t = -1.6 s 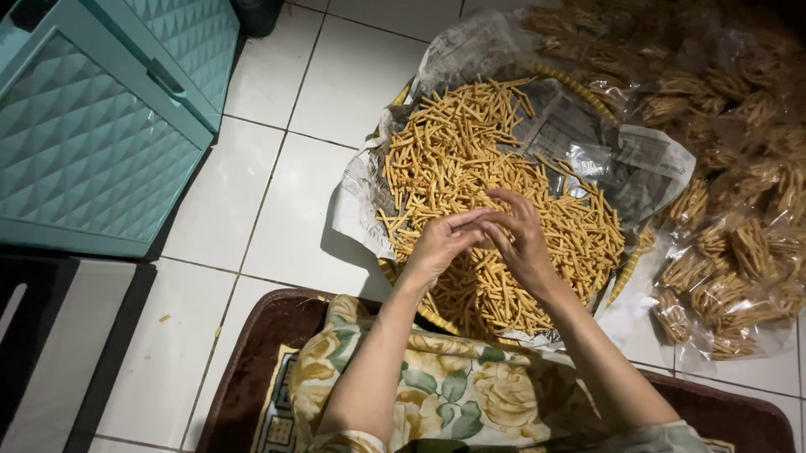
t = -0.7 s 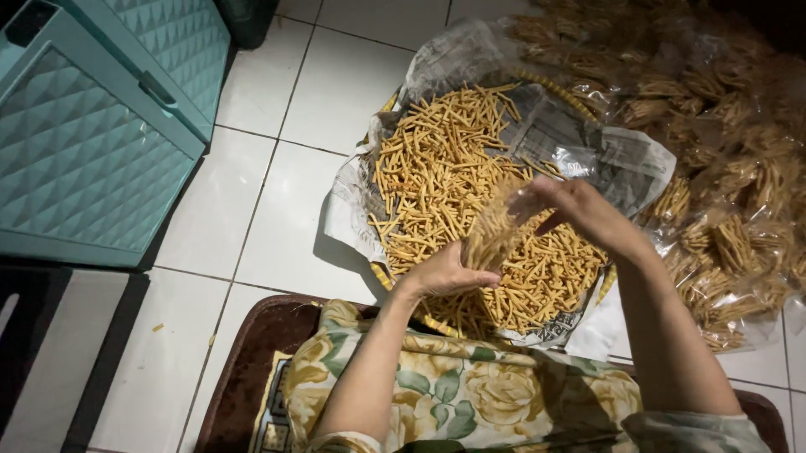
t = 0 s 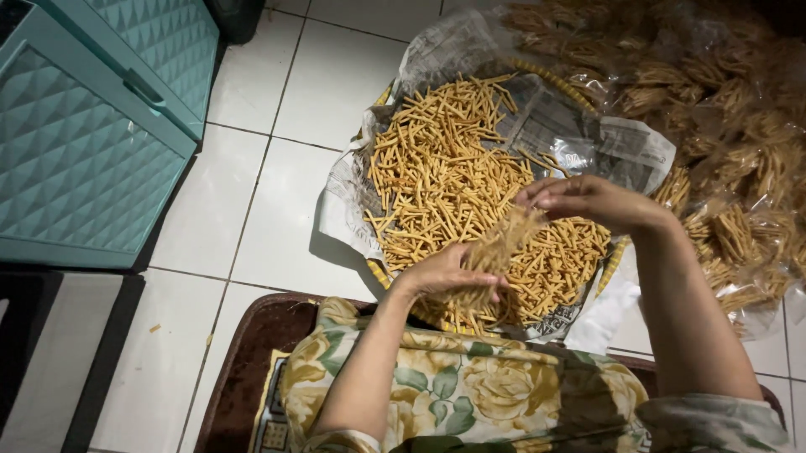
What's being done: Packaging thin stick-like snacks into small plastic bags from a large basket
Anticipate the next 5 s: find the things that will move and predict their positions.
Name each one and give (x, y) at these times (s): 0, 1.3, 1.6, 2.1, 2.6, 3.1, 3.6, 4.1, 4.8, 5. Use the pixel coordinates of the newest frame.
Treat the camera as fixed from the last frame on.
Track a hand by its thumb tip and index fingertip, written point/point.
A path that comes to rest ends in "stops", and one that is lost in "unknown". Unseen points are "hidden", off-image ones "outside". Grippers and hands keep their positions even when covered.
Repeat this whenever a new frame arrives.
small clear plastic bag of snack sticks: (494, 255) (492, 270) (486, 273) (483, 247) (437, 206) (428, 201) (424, 200) (459, 217) (492, 230) (498, 231)
small bunch of yellow snack sticks: hidden hidden hidden hidden hidden hidden hidden (508, 242) (551, 202) (541, 225)
left hand: (500, 284)/(505, 271) (501, 295)/(500, 259) (506, 296)/(508, 273) (490, 273)/(495, 252) (429, 205)/(453, 186) (423, 206)/(441, 190) (416, 200)/(439, 184) (472, 230)/(472, 206) (492, 267)/(494, 229) (486, 268)/(491, 232)
right hand: (542, 206)/(527, 216) (515, 261)/(515, 262) (491, 259)/(488, 261) (556, 162)/(527, 185) (511, 267)/(515, 259) (489, 250)/(489, 245) (473, 239)/(474, 231) (528, 255)/(521, 244) (582, 217)/(567, 198) (566, 229)/(548, 218)

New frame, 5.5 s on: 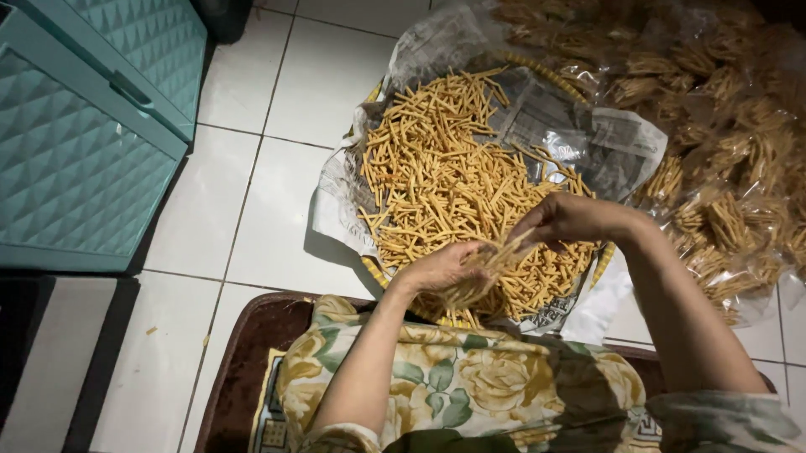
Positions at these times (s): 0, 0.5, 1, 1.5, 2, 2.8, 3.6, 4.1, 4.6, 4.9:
small clear plastic bag of snack sticks: (479, 273) (481, 276) (481, 277) (477, 283) (468, 288) (468, 271) (471, 199) (458, 186) (462, 189) (472, 194)
small bunch of yellow snack sticks: (509, 249) (504, 250) (504, 257) (502, 265) hidden hidden hidden hidden hidden hidden
left hand: (497, 285)/(501, 259) (491, 278)/(497, 265) (498, 304)/(491, 258) (492, 296)/(490, 260) (486, 278)/(492, 259) (482, 261)/(486, 255) (478, 250)/(477, 225) (466, 238)/(453, 210) (472, 242)/(461, 217) (478, 252)/(471, 221)
right hand: (529, 245)/(507, 243) (525, 246)/(506, 247) (528, 252)/(508, 253) (525, 266)/(505, 263) (504, 263)/(487, 271) (509, 250)/(505, 253) (534, 157)/(538, 145) (490, 267)/(491, 268) (476, 246)/(481, 238) (499, 231)/(499, 223)

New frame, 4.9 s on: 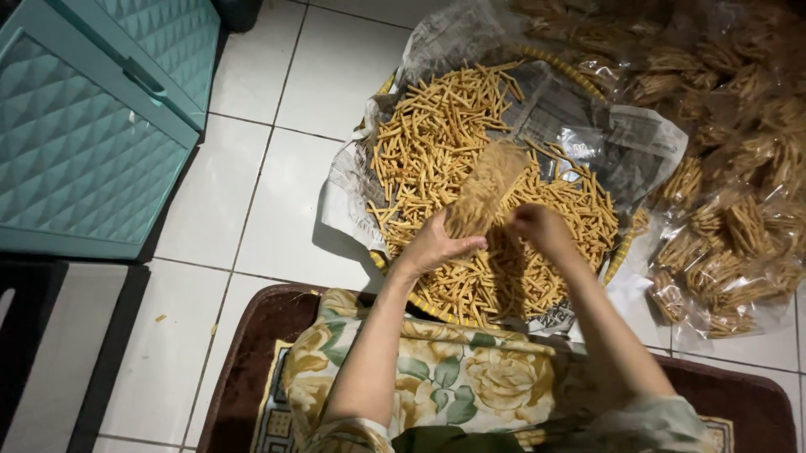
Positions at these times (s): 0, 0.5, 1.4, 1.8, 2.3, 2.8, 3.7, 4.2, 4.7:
small clear plastic bag of snack sticks: (484, 191) (501, 210) (496, 246) (503, 236) (489, 248) (487, 247) (481, 255) (488, 245) (482, 259)
left hand: (487, 251)/(481, 219) (493, 259)/(486, 215) (497, 281)/(501, 238) (498, 275)/(496, 225) (501, 274)/(496, 226) (502, 274)/(492, 232) (503, 262)/(492, 248) (505, 267)/(505, 255) (497, 257)/(500, 243)
right hand: (509, 229)/(509, 221) (605, 159)/(608, 161) (524, 223)/(510, 229) (540, 207)/(527, 207) (515, 232)/(499, 231) (506, 230)/(488, 224) (493, 211)/(488, 217) (522, 240)/(512, 232) (518, 240)/(506, 240)

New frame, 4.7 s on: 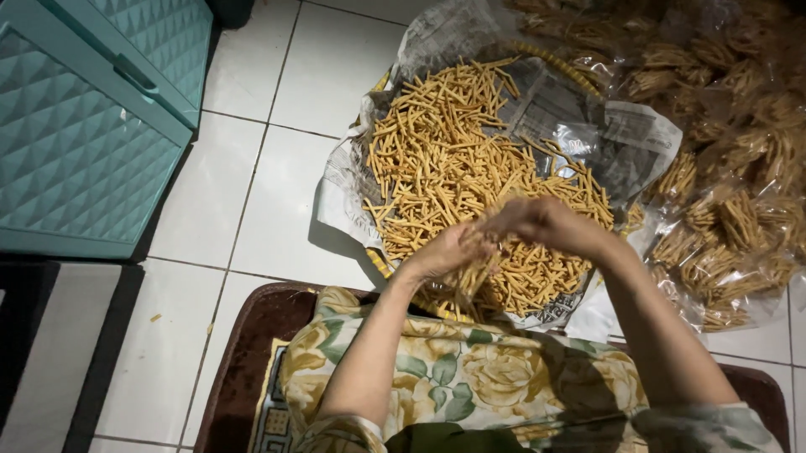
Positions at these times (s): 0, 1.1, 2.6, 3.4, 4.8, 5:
small clear plastic bag of snack sticks: (479, 255) (456, 200) (474, 264) (461, 211) (478, 218) (489, 214)
thin yellow snack stick: hidden hidden hidden hidden (551, 205) (555, 182)
left hand: (493, 253)/(497, 240) (477, 218)/(472, 196) (495, 259)/(509, 248) (479, 226)/(477, 211) (481, 256)/(480, 216) (484, 252)/(489, 218)
right hand: (514, 236)/(503, 237) (526, 234)/(528, 232) (494, 243)/(494, 246) (536, 224)/(534, 216) (554, 210)/(552, 207) (570, 192)/(562, 190)

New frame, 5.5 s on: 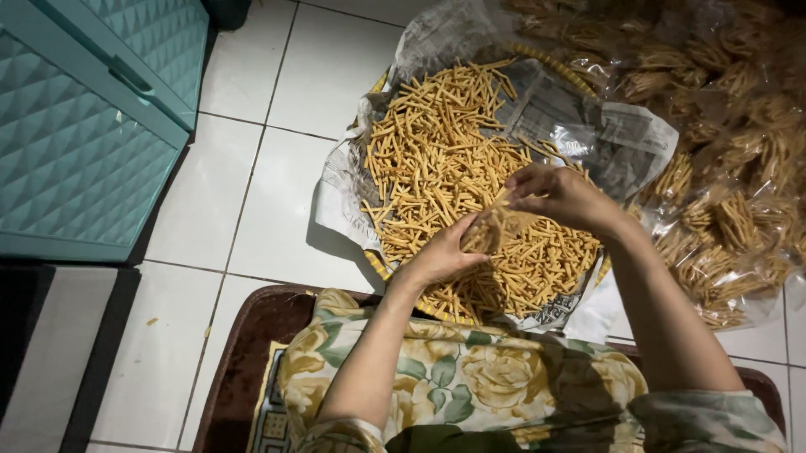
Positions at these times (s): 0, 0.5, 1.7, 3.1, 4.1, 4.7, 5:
small clear plastic bag of snack sticks: (489, 229) (485, 233) (471, 260) (485, 197) (506, 218) (510, 222) (514, 224)
thin yellow snack stick: hidden hidden hidden (530, 240) (589, 175) (567, 207) (558, 203)
left hand: (491, 269)/(482, 220) (489, 263)/(487, 210) (477, 227)/(491, 232) (480, 246)/(473, 226) (487, 263)/(486, 228) (483, 264)/(485, 227) (481, 262)/(487, 226)
right hand: (510, 212)/(505, 204) (488, 231)/(488, 232) (492, 217)/(507, 216) (535, 244)/(530, 232) (587, 172)/(586, 165) (567, 216)/(557, 210) (568, 212)/(546, 208)

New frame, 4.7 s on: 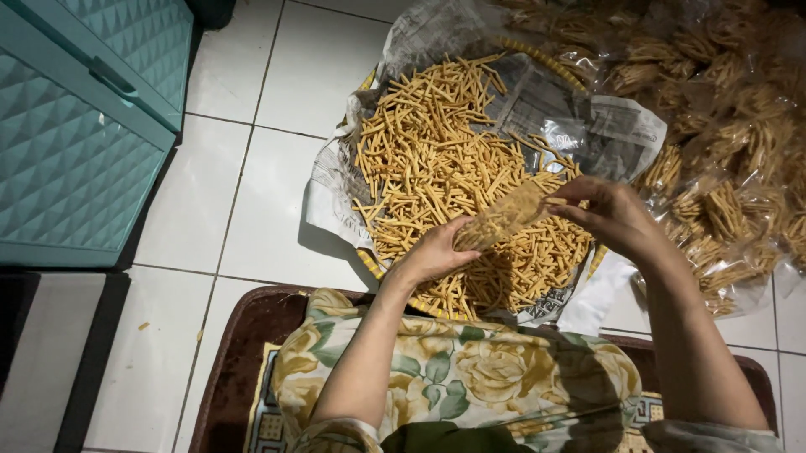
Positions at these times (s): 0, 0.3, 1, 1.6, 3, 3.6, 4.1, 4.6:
small clear plastic bag of snack sticks: (501, 218) (505, 220) (487, 234) (477, 233) (496, 250) (484, 279) (543, 216) (684, 245)
left hand: (475, 261)/(477, 223) (473, 258)/(479, 223) (481, 261)/(478, 226) (485, 259)/(475, 226) (492, 290)/(503, 251) (505, 275)/(502, 260) (477, 231)/(468, 206) (451, 227)/(452, 207)
right hand: (557, 210)/(547, 205) (558, 206)/(536, 204) (499, 229)/(492, 225) (497, 200)/(485, 218) (548, 231)/(548, 235) (512, 247)/(507, 255) (601, 205)/(585, 220) (644, 207)/(637, 224)

